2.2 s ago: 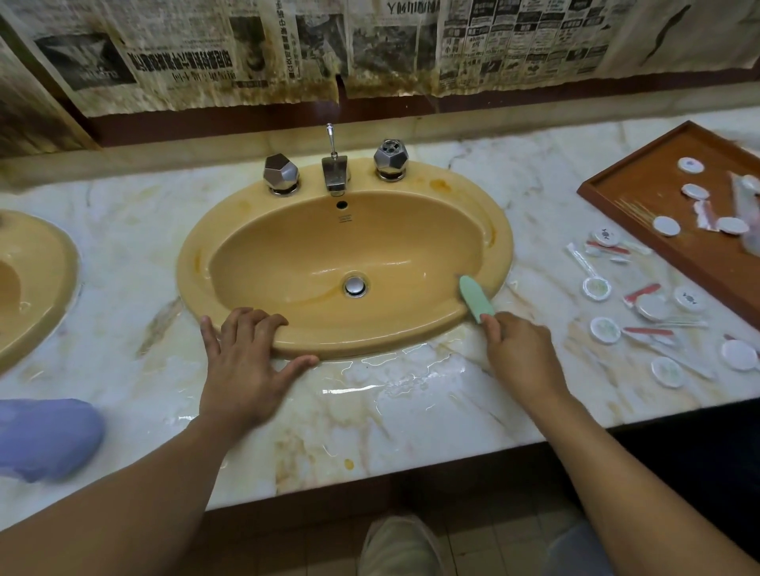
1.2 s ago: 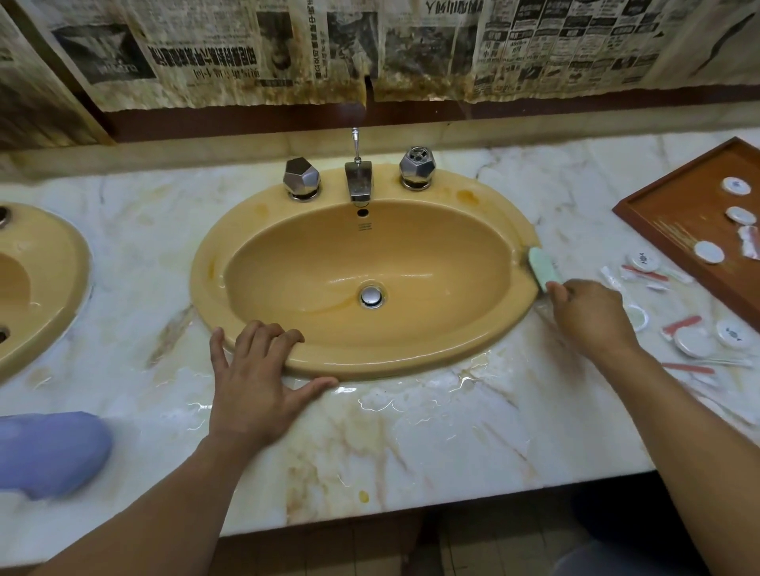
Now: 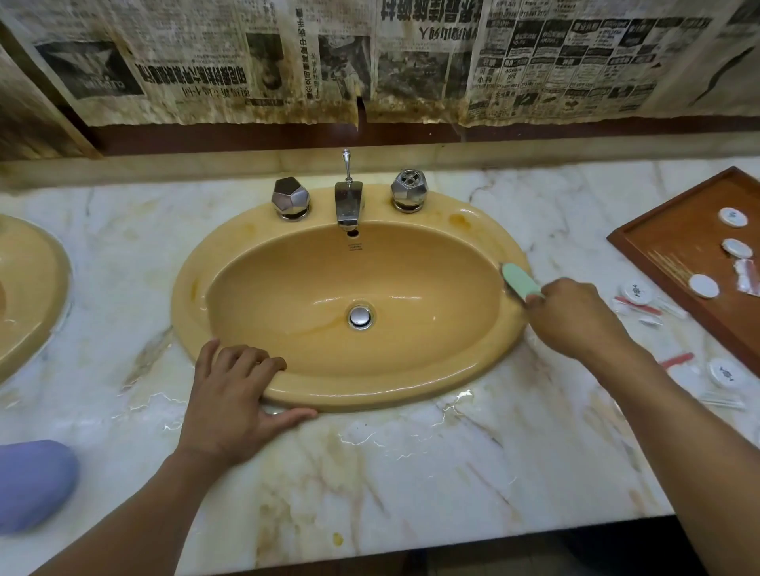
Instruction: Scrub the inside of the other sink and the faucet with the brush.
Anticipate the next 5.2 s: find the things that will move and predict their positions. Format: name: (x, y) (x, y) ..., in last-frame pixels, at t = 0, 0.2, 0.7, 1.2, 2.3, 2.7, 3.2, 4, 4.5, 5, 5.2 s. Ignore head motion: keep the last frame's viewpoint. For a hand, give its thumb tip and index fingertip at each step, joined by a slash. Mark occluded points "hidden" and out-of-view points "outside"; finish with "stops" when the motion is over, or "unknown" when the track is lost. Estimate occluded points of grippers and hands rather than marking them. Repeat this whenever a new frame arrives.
light green scrub brush: (530, 291) (525, 294) (526, 278) (489, 246) (449, 214) (467, 217) (533, 290) (524, 306) (495, 240) (417, 217) (436, 219)
right hand: (534, 295)/(546, 315) (532, 298)/(543, 317) (532, 280)/(543, 301) (497, 246)/(505, 263) (454, 206)/(463, 216) (471, 214)/(481, 221) (543, 287)/(562, 312) (521, 298)/(553, 320) (501, 238)/(511, 257) (420, 215)/(432, 218) (441, 215)/(451, 221)

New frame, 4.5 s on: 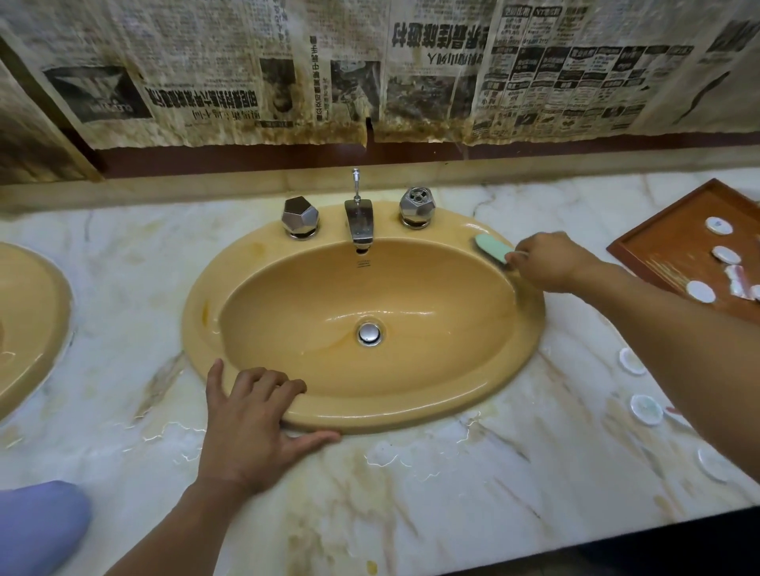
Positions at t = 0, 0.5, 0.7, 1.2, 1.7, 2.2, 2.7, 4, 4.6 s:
light green scrub brush: (505, 254) (427, 234) (446, 235) (443, 210) (434, 193) (448, 195) (466, 230) (463, 314) (343, 410)
left hand: (336, 431)/(299, 397) (336, 432)/(299, 397) (337, 432)/(299, 397) (337, 431)/(300, 396) (337, 429)/(299, 396) (336, 430)/(299, 394) (337, 431)/(298, 395) (337, 434)/(304, 396) (232, 460)/(226, 417)
right hand: (511, 251)/(521, 270) (431, 231)/(441, 233) (452, 231)/(460, 237) (453, 209)/(457, 221) (436, 187)/(443, 191) (458, 198)/(451, 199) (495, 241)/(485, 247) (471, 339)/(466, 317) (381, 463)/(349, 425)

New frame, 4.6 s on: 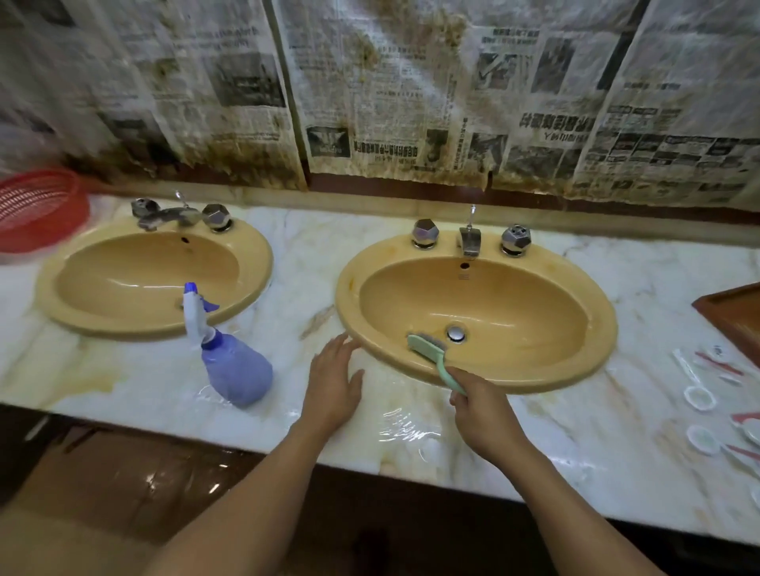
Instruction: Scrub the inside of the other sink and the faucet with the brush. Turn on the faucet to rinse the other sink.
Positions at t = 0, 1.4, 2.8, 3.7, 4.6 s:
light green scrub brush: (438, 359) (291, 324) stops
left hand: (358, 374)/(358, 347) (405, 333)/(396, 347) (408, 330)/(399, 348) (442, 346)/(449, 323) (444, 358)/(449, 333)
right hand: (460, 395)/(442, 367) (525, 241)/(530, 234) (526, 241)/(528, 238) (467, 277)/(453, 288) (482, 281)/(466, 288)

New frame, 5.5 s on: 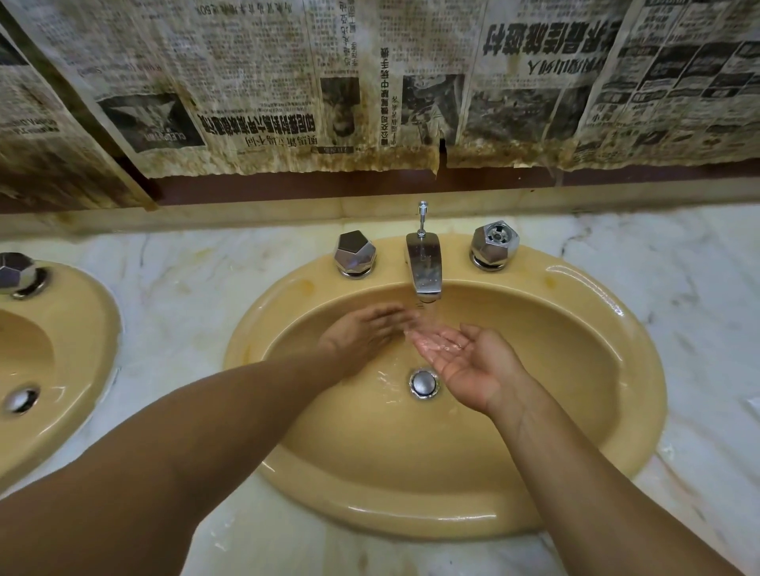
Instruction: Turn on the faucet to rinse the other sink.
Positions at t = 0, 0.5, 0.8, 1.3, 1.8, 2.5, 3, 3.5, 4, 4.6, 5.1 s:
left hand: (381, 353)/(417, 331) (366, 365)/(385, 327) (349, 396)/(365, 351) (376, 450)/(366, 414) (354, 412)/(352, 365) (385, 447)/(380, 408) (348, 413)/(346, 365) (365, 431)/(357, 390) (373, 470)/(382, 454) (463, 478)/(465, 459) (351, 412)/(358, 369)
right hand: (455, 328)/(424, 331) (443, 289)/(418, 295) (439, 311)/(413, 310) (461, 318)/(434, 317) (445, 320)/(416, 333) (457, 313)/(427, 326) (375, 397)/(387, 415) (422, 305)/(397, 323) (463, 312)/(435, 333) (499, 382)/(498, 417) (432, 305)/(402, 313)

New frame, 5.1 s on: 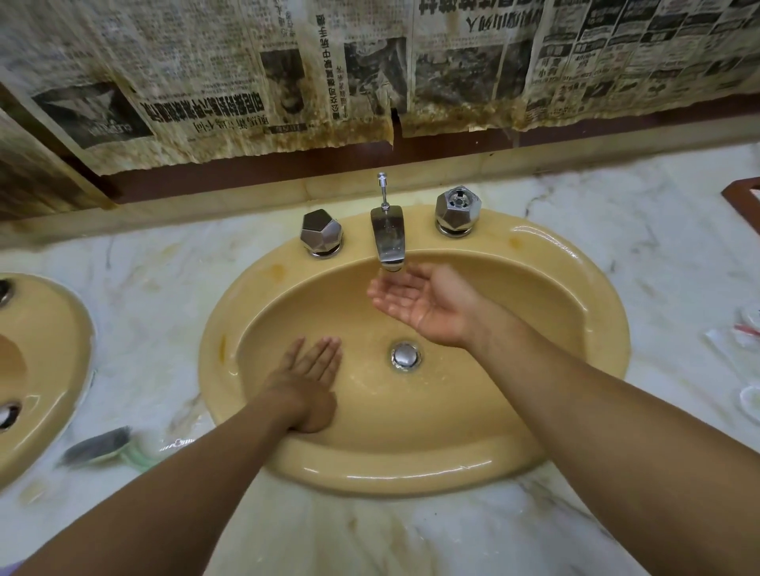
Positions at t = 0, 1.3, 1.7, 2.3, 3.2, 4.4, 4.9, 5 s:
left hand: (335, 389)/(338, 348) (372, 315)/(392, 324) (444, 316)/(473, 332) (399, 278)/(423, 281) (402, 280)/(424, 279) (462, 294)/(492, 306) (384, 301)/(403, 302) (384, 300)/(402, 300)
right hand: (400, 275)/(372, 286) (506, 391)/(525, 414) (489, 402)/(478, 383) (491, 415)/(490, 425) (468, 429)/(473, 436) (523, 369)/(508, 340) (507, 407)/(500, 399) (497, 429)/(491, 425)

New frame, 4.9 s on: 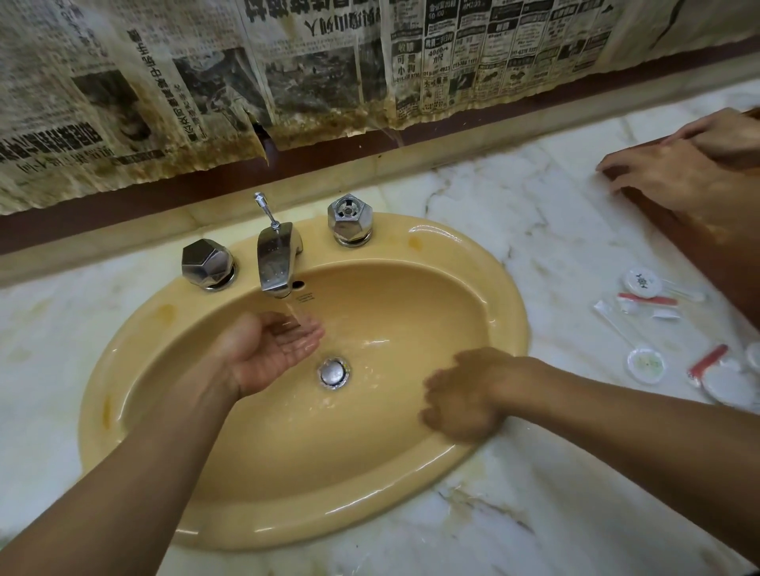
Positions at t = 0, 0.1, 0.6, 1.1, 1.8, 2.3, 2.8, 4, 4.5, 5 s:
left hand: (290, 325)/(311, 323) (291, 324)/(311, 321) (323, 318)/(351, 318) (305, 321)/(326, 315) (297, 334)/(318, 325) (289, 327)/(314, 320) (268, 294)/(305, 286) (279, 312)/(324, 322) (261, 333)/(300, 333) (236, 305)/(274, 303)
right hand: (420, 415)/(423, 404) (412, 441)/(414, 433) (420, 386)/(406, 354) (442, 369)/(425, 337) (410, 410)/(396, 382) (384, 326)/(347, 301) (382, 333)/(345, 304) (382, 349)/(352, 330) (333, 336)/(299, 304) (403, 389)/(388, 347)

